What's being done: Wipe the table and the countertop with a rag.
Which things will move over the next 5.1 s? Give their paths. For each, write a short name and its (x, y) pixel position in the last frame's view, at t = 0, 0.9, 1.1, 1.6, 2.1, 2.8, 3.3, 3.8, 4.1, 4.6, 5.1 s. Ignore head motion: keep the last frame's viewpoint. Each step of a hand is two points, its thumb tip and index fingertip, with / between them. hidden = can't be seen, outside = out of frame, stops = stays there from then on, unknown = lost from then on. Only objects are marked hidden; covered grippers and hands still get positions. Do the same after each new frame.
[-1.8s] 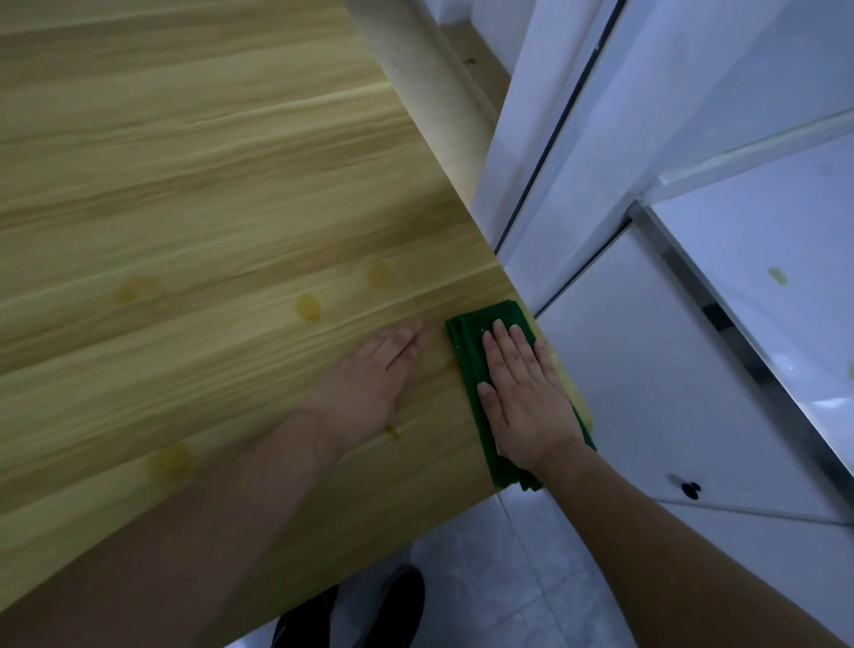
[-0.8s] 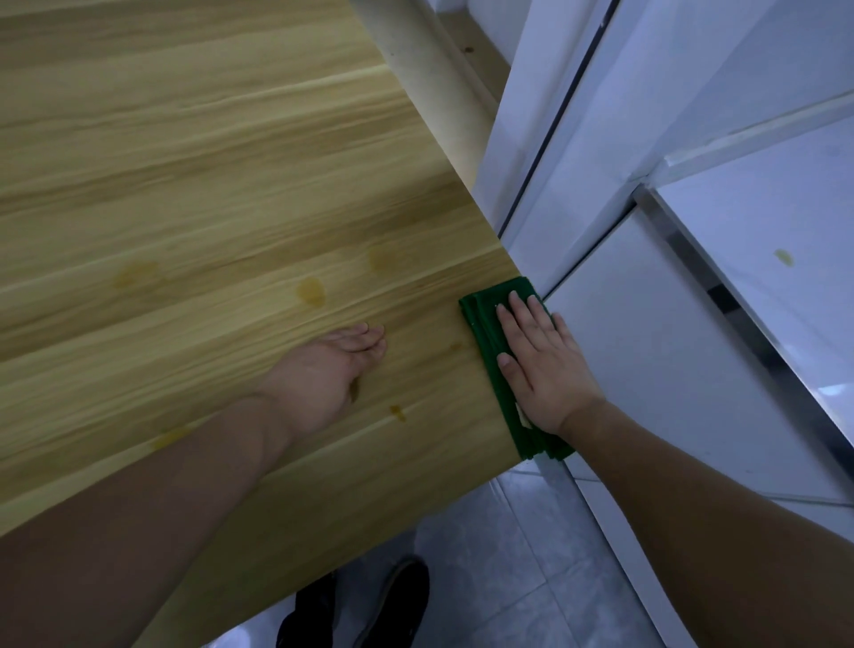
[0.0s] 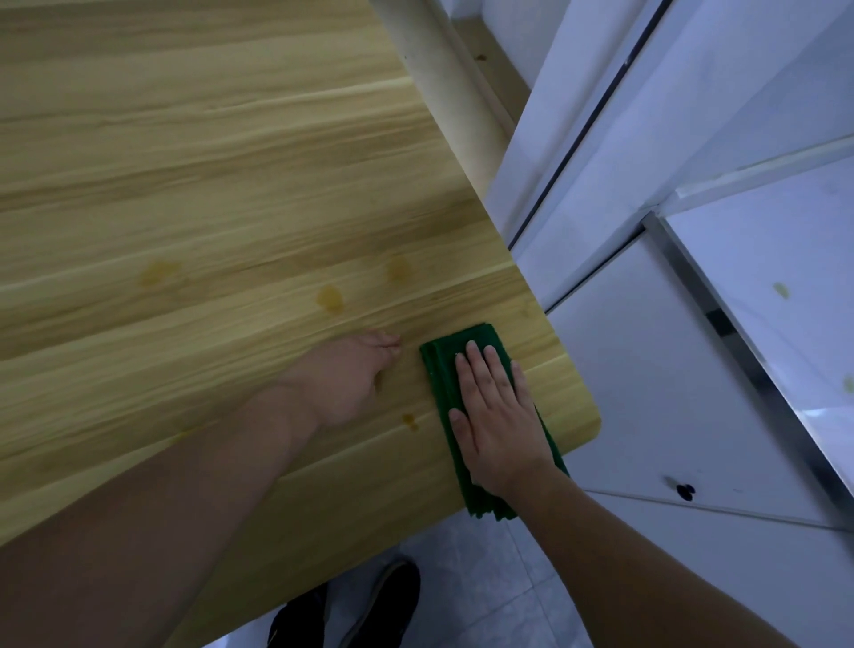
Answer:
green folded rag: (490, 420) (426, 291) (419, 265) (416, 260) (392, 264) (376, 280) (377, 275) (383, 299) (400, 372) (422, 438) (373, 460)
left hand: (371, 369)/(405, 324) (300, 239)/(309, 215) (300, 223)/(301, 215) (298, 182)/(283, 146) (294, 178)/(281, 143) (292, 181)/(278, 146) (280, 284)/(273, 244) (285, 295)/(275, 256) stops
right hand: (457, 403)/(468, 357) (397, 275)/(407, 234) (389, 249)/(401, 208) (388, 238)/(397, 205) (364, 244)/(377, 210) (349, 261)/(361, 225) (348, 257)/(361, 222) (355, 285)/(365, 246) (370, 358)/(381, 311) (382, 424)/(396, 371) (337, 444)/(350, 389)

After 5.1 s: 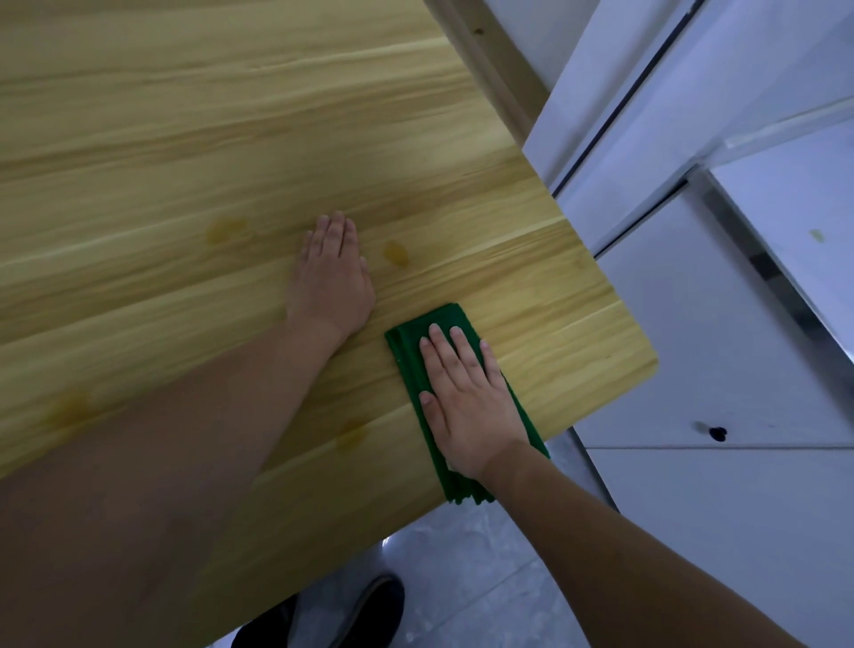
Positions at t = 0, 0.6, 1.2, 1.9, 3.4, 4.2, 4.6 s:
green folded rag: (462, 402) (417, 312) (386, 249) (378, 246) (323, 247) (352, 318) (378, 405)
left hand: (358, 255)/(343, 217) (304, 204)/(297, 190) (172, 159)/(155, 121) (168, 165)/(152, 126) (162, 179)/(140, 142) (167, 228)/(143, 191) (168, 228)/(143, 193)
right hand: (427, 388)/(431, 338) (385, 293)/(392, 247) (357, 231)/(365, 193) (348, 228)/(359, 192) (288, 232)/(300, 191) (318, 307)/(328, 263) (342, 395)/(352, 344)

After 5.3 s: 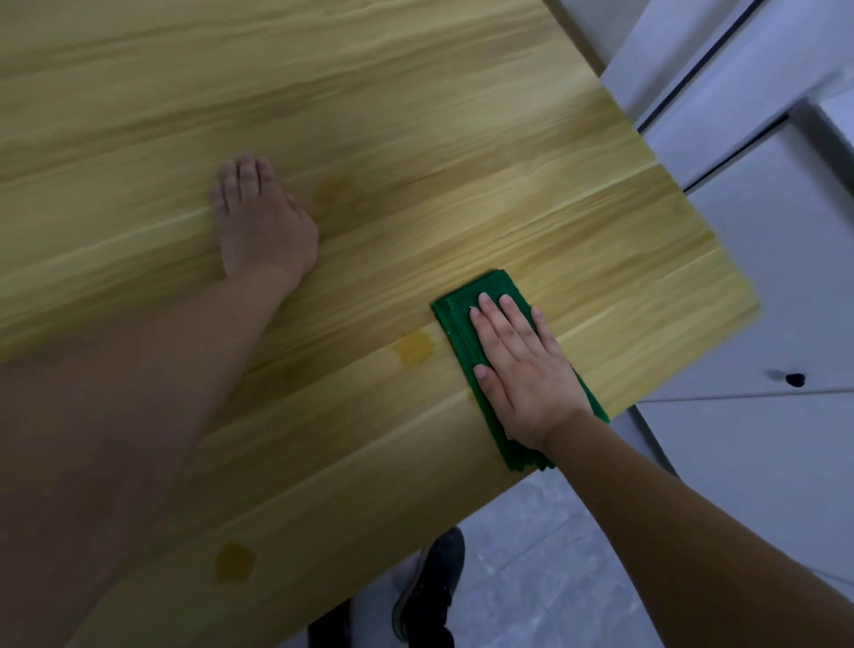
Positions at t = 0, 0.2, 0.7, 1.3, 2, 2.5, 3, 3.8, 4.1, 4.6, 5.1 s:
green folded rag: (515, 369) (512, 371) (488, 401) (486, 397) (443, 321) (400, 234) (383, 200) (356, 209) (357, 208) (378, 278) (433, 427)
left hand: (283, 196)/(251, 160) (282, 196)/(250, 160) (281, 197)/(251, 160) (284, 199)/(253, 161) (282, 195)/(253, 157) (280, 190)/(251, 154) (276, 189)/(252, 149) (244, 189)/(217, 148) (245, 188)/(218, 147) (247, 194)/(218, 153) (249, 204)/(221, 167)
right hand: (481, 360)/(480, 309) (478, 362)/(477, 311) (450, 394)/(455, 339) (450, 386)/(455, 331) (406, 308)/(413, 256) (367, 223)/(372, 174) (351, 191)/(352, 143) (320, 201)/(322, 151) (322, 202)/(325, 153) (342, 270)/(349, 219) (394, 422)/(401, 361)

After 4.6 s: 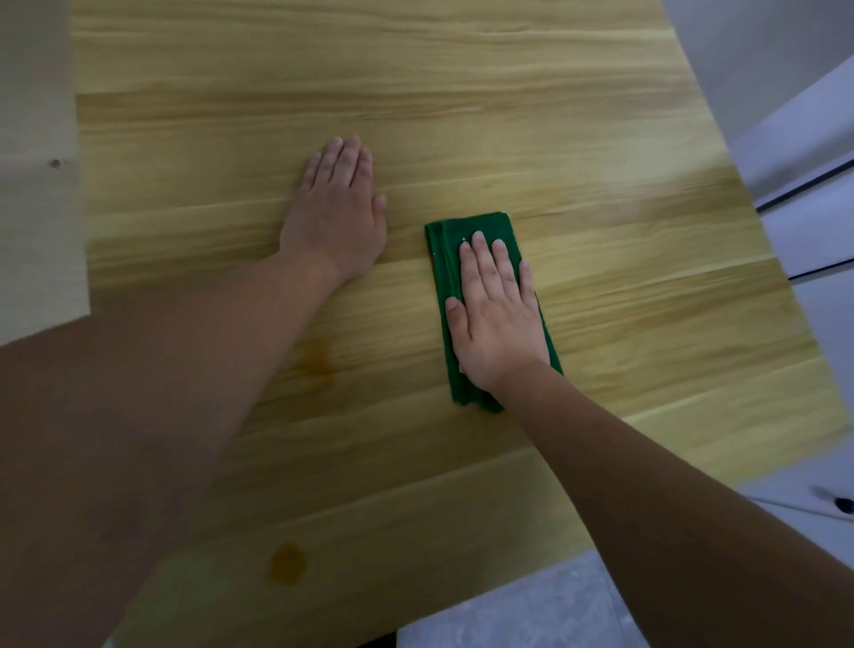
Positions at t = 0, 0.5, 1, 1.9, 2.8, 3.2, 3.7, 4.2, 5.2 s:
green folded rag: (490, 310) (519, 480) (520, 496) (447, 504) (383, 322) (384, 275) (381, 270) (333, 297) (332, 562)
left hand: (378, 193)/(358, 145) (378, 204)/(358, 160) (375, 202)/(357, 158) (372, 193)/(357, 151) (251, 201)/(231, 151) (249, 199)/(230, 149) (247, 196)/(227, 143) (244, 201)/(228, 152) (234, 259)/(220, 206)
right hand: (457, 294)/(474, 243) (482, 466)/(497, 402) (480, 480)/(496, 416) (403, 485)/(423, 416) (347, 301)/(370, 244) (349, 254)/(368, 200) (343, 252)/(360, 196) (298, 283)/(316, 227) (292, 551)/(324, 470)

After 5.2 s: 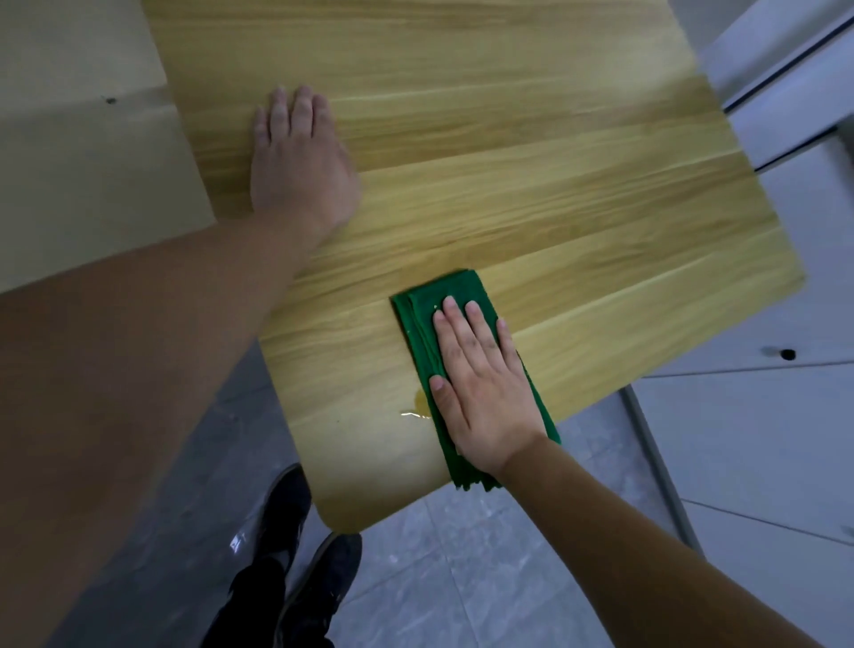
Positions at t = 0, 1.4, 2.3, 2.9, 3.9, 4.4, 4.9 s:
green folded rag: (471, 378) (395, 287) (380, 186) (380, 187) (354, 302) (372, 395) (346, 394)
left hand: (334, 139)/(311, 91) (299, 146)/(310, 115) (263, 91)/(236, 37) (248, 110)/(234, 63) (249, 118)/(237, 74) (248, 178)/(244, 133) (228, 168)/(242, 131)
right hand: (439, 372)/(445, 314) (362, 269)/(375, 210) (346, 168)/(356, 113) (344, 173)/(356, 117) (311, 294)/(324, 232) (327, 390)/(342, 320) (297, 385)/(315, 315)

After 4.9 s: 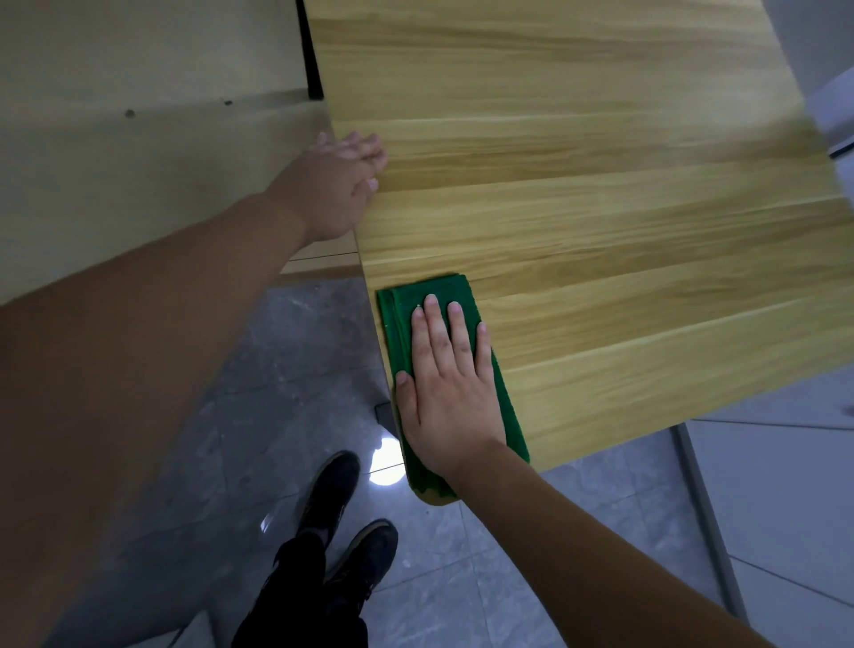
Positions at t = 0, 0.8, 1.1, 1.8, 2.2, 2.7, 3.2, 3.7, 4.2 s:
green folded rag: (447, 382) (440, 405) (430, 346) (420, 264) (414, 268) (453, 276) outside outside outside
left hand: (368, 175)/(380, 145) (369, 179)/(385, 147) (361, 166)/(384, 145) (337, 152)/(380, 139) (411, 168)/(456, 154) (457, 192)/(468, 209) outside outside outside
right hand: (407, 367)/(426, 309) (403, 392)/(421, 333) (396, 331)/(411, 272) (386, 249)/(400, 196) (454, 288)/(484, 269) (500, 291)/(508, 290) outside outside outside

